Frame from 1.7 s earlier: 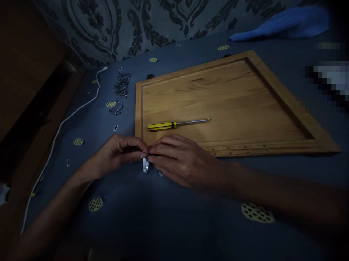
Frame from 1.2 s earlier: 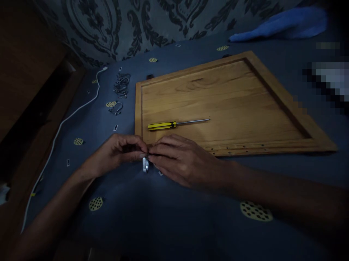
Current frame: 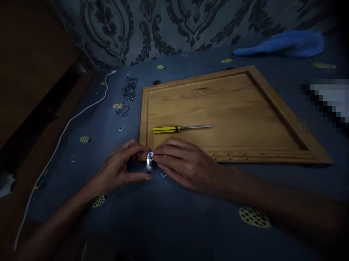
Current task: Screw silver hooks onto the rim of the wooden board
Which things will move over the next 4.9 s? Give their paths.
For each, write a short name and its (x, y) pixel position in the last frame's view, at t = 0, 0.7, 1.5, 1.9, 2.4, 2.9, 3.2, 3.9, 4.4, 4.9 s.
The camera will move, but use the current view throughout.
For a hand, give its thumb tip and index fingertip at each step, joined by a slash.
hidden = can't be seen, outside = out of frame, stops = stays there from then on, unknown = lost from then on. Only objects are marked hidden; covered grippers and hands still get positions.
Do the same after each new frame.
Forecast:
yellow and black screwdriver: (178, 129) (178, 128) (175, 139) (174, 140) (166, 144) (125, 130) (120, 131) (128, 131) (125, 138) (129, 127)
left hand: (154, 176)/(153, 151) (152, 173)/(150, 155) (154, 173)/(150, 155) (153, 174)/(150, 156) (153, 174)/(149, 158) (153, 171)/(150, 155) (153, 170)/(144, 158) (154, 170)/(146, 157) (154, 171)/(146, 158) (154, 171)/(149, 153)
right hand: (157, 163)/(151, 163) (185, 130)/(181, 129) (159, 143)/(166, 139) (162, 142)/(166, 141) (150, 149)/(153, 150) (120, 138)/(132, 147) (113, 140)/(132, 141) (118, 146)/(127, 138) (113, 150)/(136, 144) (115, 139)/(144, 137)

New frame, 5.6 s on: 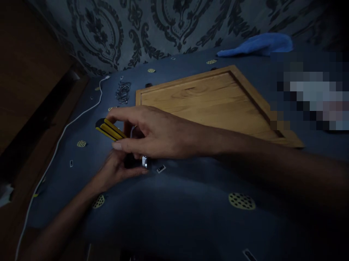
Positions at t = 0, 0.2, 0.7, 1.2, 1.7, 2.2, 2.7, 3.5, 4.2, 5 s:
yellow and black screwdriver: (116, 134) (115, 140) (123, 133) (120, 134) (124, 125) (123, 131) (124, 133) (122, 135) (126, 127) (125, 131)
right hand: (111, 147)/(116, 144) (110, 150)/(128, 154) (116, 143)/(134, 145) (115, 143)/(133, 145) (118, 136)/(138, 134) (115, 140)/(132, 139) (115, 145)/(135, 148) (114, 149)/(130, 143) (111, 135)/(134, 132) (112, 142)/(139, 136)

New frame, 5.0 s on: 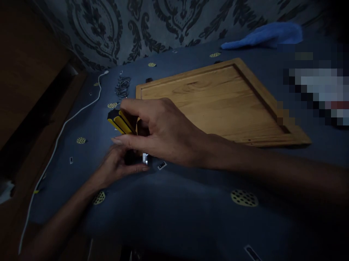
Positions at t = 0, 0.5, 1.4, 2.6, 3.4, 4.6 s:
yellow and black screwdriver: (124, 126) (123, 128) (126, 119) (127, 129) (130, 119) (124, 127)
right hand: (111, 138)/(138, 131) (110, 142)/(131, 135) (110, 129)/(124, 124) (115, 147)/(135, 134) (111, 130)/(138, 128) (118, 139)/(124, 137)

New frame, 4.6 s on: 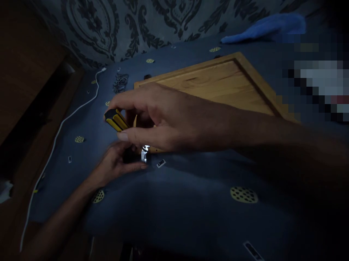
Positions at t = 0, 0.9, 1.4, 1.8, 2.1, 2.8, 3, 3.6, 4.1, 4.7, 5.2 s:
yellow and black screwdriver: (121, 124) (124, 118) (121, 122) (122, 126) (122, 129) (124, 118) (124, 119) (125, 120) (123, 125) (123, 113) (124, 121)
right hand: (114, 137)/(120, 135) (110, 125)/(133, 122) (112, 133)/(127, 132) (105, 141)/(133, 127) (117, 142)/(139, 141) (103, 127)/(136, 123) (107, 127)/(138, 125) (111, 130)/(128, 125) (110, 138)/(136, 136) (99, 120)/(135, 121) (107, 130)/(133, 128)

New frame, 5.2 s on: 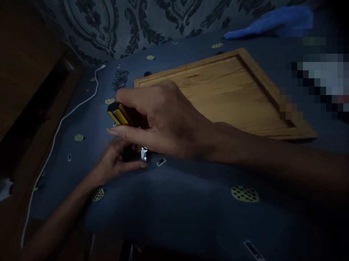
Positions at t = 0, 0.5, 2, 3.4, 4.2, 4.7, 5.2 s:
yellow and black screwdriver: (123, 119) (125, 126) (122, 115) (122, 127) (121, 131) (122, 132) (118, 133)
right hand: (106, 128)/(132, 126) (118, 138)/(131, 145) (107, 123)/(141, 122) (106, 142)/(121, 131) (113, 145)/(138, 140) (115, 141)/(140, 141) (114, 145)/(125, 143)

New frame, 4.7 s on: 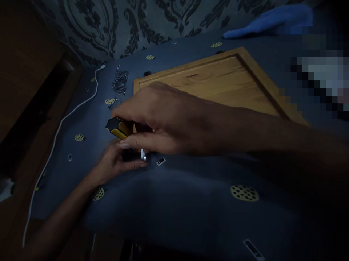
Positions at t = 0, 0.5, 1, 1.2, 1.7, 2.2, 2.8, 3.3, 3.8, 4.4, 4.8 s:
yellow and black screwdriver: (122, 131) (118, 132) (119, 131) (119, 131) (119, 116) (119, 123) (119, 130) (119, 99) (137, 109) (143, 116) (141, 116)
left hand: (151, 160)/(146, 154) (149, 161)/(144, 150) (150, 161)/(143, 153) (149, 162)/(144, 150) (149, 161)/(142, 147) (150, 161)/(139, 151) (151, 161)/(139, 152) (151, 162)/(139, 151) (149, 166)/(145, 143) (148, 164)/(143, 147) (148, 163)/(143, 147)
right hand: (115, 141)/(139, 140) (114, 145)/(125, 142) (116, 136)/(121, 139) (115, 138)/(117, 137) (105, 129)/(129, 122) (108, 134)/(125, 128) (116, 136)/(126, 138) (99, 107)/(124, 104) (124, 112)/(136, 113) (131, 122)/(143, 120) (132, 121)/(144, 122)

